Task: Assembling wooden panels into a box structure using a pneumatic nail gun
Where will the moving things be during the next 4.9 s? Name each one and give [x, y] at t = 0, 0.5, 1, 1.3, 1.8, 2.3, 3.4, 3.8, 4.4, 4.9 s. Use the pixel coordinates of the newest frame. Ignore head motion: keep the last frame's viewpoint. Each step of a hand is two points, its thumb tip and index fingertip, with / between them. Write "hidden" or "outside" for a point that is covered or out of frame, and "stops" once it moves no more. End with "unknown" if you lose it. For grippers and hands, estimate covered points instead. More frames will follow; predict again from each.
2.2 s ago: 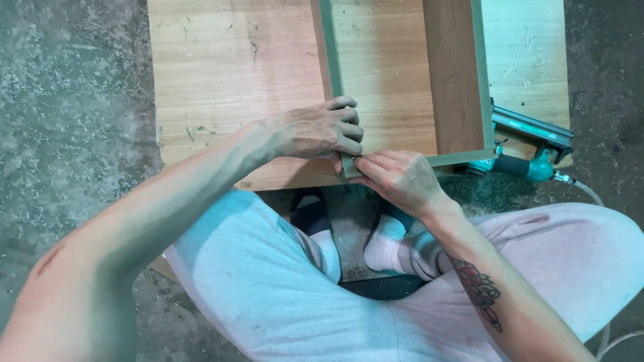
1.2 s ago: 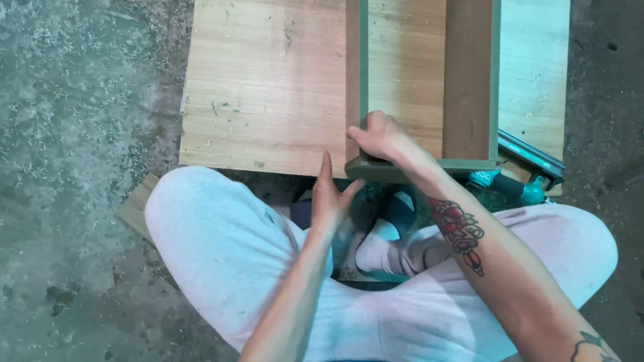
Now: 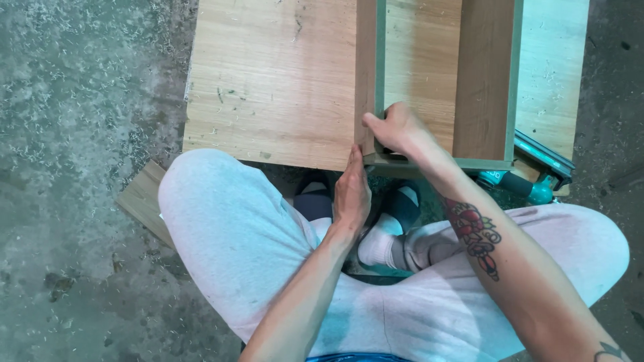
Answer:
left hand: [361, 173]/[356, 147] [379, 180]/[351, 146] [363, 180]/[351, 138] [359, 180]/[356, 131] [364, 173]/[352, 127] [359, 176]/[345, 133] [351, 173]/[350, 148] stops
right hand: [367, 118]/[384, 134] [359, 75]/[369, 84] [364, 71]/[378, 80] [475, 86]/[513, 66] [480, 122]/[483, 123] [486, 98]/[496, 99] [368, 89]/[375, 99] [373, 86]/[379, 98] stops

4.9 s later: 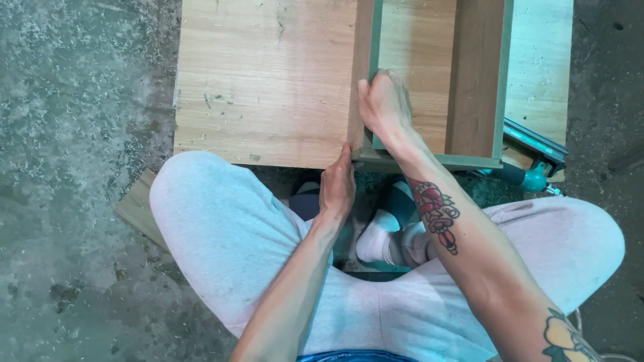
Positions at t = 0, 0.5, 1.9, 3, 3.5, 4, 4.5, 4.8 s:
teal pneumatic nail gun: [522, 161] [522, 161] [582, 177] [422, 211] [413, 208] [404, 203] [396, 203] [391, 203]
left hand: [349, 166]/[347, 142] [348, 165]/[346, 143] [344, 135]/[384, 132] [367, 151]/[373, 143] [370, 151]/[366, 140] [370, 153]/[363, 140] stops
right hand: [365, 80]/[374, 89] [363, 82]/[371, 87] [564, 189]/[571, 152] [438, 222]/[409, 198] [427, 218]/[401, 194] [395, 231]/[393, 193] [401, 212]/[385, 186] [397, 211]/[381, 186]

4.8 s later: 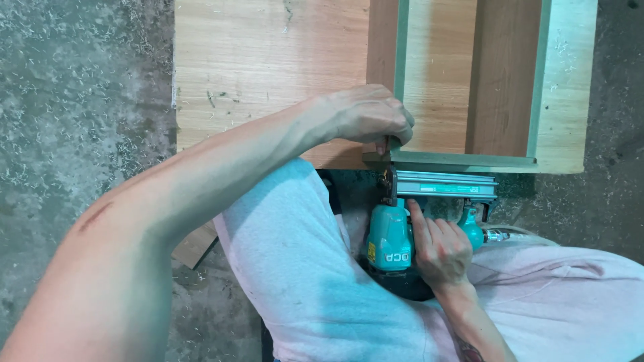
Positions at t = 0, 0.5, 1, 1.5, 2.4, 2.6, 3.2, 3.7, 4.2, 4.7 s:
left hand: [387, 159]/[385, 144] [392, 158]/[391, 144] [391, 161]/[393, 146] [394, 165]/[388, 146] [378, 147]/[426, 123] [377, 146]/[424, 122] [376, 145]/[422, 122] [376, 146]/[422, 120] [375, 144]/[420, 123] [378, 154]/[393, 146]

